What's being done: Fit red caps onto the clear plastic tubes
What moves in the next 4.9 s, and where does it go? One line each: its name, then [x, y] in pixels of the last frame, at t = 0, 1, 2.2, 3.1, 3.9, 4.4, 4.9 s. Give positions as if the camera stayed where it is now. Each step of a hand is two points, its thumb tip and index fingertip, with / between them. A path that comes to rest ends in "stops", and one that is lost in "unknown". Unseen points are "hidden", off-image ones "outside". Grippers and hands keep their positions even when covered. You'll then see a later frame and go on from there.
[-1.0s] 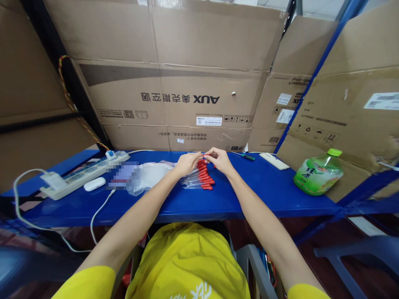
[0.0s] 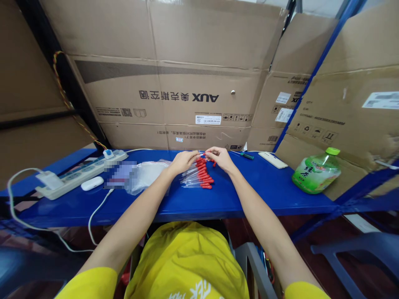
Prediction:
left hand: [200, 156]/[199, 160] [201, 156]/[200, 161] [199, 158]/[199, 164] [187, 160]/[189, 161] [185, 162]/[186, 159] [185, 157]/[185, 156] [193, 149]/[194, 154]
right hand: [205, 154]/[205, 153] [203, 156]/[203, 155] [204, 157]/[205, 156] [214, 156]/[212, 155] [220, 160]/[217, 158] [221, 161]/[219, 159] [217, 155]/[216, 150]

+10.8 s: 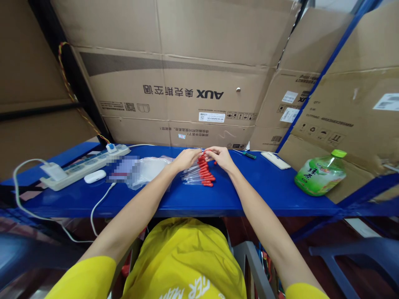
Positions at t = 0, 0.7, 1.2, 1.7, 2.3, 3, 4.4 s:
left hand: [202, 154]/[200, 159] [201, 154]/[200, 157] [202, 154]/[199, 159] [202, 155]/[198, 160] [199, 151]/[199, 154] [192, 150]/[195, 149] [187, 154]/[191, 152]
right hand: [206, 152]/[204, 152] [209, 152]/[208, 150] [208, 154]/[208, 152] [207, 155]/[207, 153] [206, 155]/[205, 154] [219, 153]/[216, 150] [220, 162]/[221, 161]

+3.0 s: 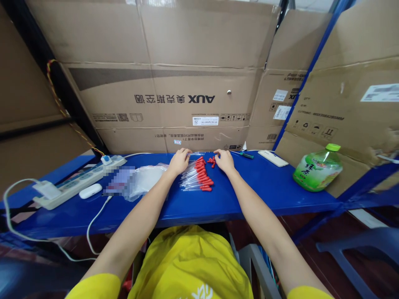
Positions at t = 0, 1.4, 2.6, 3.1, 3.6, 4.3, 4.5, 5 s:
clear plastic tube: hidden [188, 157] [190, 159] [188, 152] [197, 153] [196, 154] stops
red rubber cap: hidden [217, 163] [216, 160] [216, 158] [205, 151] [202, 151] [202, 153] [202, 155]
left hand: [189, 155]/[192, 154] [185, 159]/[188, 157] [187, 162]/[189, 162] [186, 155]/[189, 155] [200, 155]/[202, 156] [200, 154]/[200, 159] [200, 156]/[200, 160] [199, 158]/[199, 160]
right hand: [216, 156]/[213, 153] [218, 165]/[219, 164] [217, 162]/[216, 162] [216, 160]/[215, 160] [205, 154]/[205, 152] [203, 153]/[203, 154] [202, 154]/[203, 155] [201, 157]/[202, 157]

